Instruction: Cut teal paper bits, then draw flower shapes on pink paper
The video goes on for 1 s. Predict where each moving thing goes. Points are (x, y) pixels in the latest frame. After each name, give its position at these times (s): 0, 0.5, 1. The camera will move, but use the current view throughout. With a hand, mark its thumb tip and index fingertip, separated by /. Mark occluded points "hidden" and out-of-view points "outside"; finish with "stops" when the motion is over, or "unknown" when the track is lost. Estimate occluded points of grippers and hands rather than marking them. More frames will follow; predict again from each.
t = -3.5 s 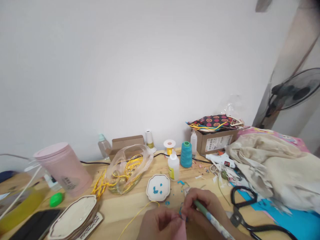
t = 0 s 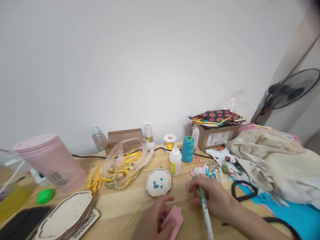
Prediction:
patterned pen with green grip: (206, 211) (208, 203) (246, 173)
right hand: (194, 201)/(189, 196) (201, 180)/(199, 184) (209, 159)/(202, 164)

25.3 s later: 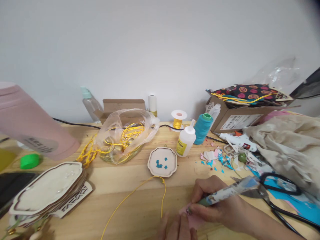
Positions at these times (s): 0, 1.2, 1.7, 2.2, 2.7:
patterned pen with green grip: (225, 194) (225, 193) (224, 177) (236, 176) (228, 200)
right hand: (189, 208)/(197, 211) (191, 204)/(201, 211) (194, 188)/(205, 194) (203, 185)/(210, 188) (194, 210)/(204, 216)

